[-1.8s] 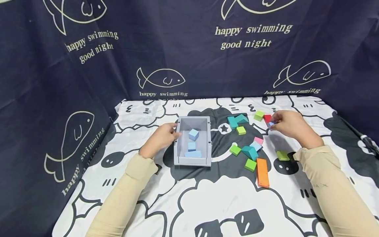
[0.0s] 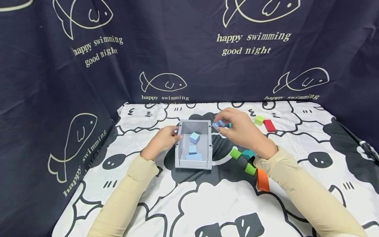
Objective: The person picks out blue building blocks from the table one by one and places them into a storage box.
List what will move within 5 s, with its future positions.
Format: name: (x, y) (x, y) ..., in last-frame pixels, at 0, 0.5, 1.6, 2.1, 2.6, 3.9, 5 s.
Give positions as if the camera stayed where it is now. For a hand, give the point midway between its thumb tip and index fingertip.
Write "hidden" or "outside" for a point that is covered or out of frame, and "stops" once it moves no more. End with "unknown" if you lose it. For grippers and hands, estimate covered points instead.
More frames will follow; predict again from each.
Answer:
small light blue block: (218, 124) (196, 140) (185, 153) stops
right hand: (220, 126) (198, 143) (187, 155) (187, 156) (188, 156) (185, 153) (222, 124)

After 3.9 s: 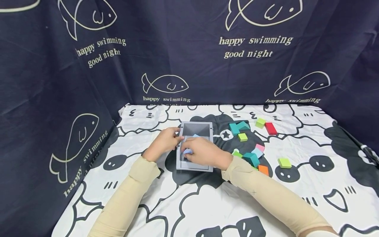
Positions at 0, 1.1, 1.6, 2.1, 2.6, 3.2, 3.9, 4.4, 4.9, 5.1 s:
small light blue block: (258, 153) (258, 153) (258, 153) (258, 153) (258, 153) (258, 153) (254, 151) (254, 150) stops
right hand: (187, 154) (224, 126) (244, 118) (260, 123) (263, 131) (259, 149) (258, 153) (258, 152) stops

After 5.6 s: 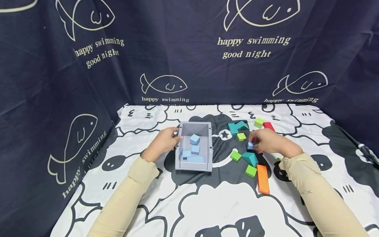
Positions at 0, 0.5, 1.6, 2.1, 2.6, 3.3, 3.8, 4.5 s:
small light blue block: (251, 145) (252, 143) (250, 131) (244, 121) (235, 118) (209, 129) (198, 148) (199, 158)
right hand: (256, 146) (257, 144) (255, 130) (250, 121) (240, 119) (213, 130) (200, 150) (204, 158)

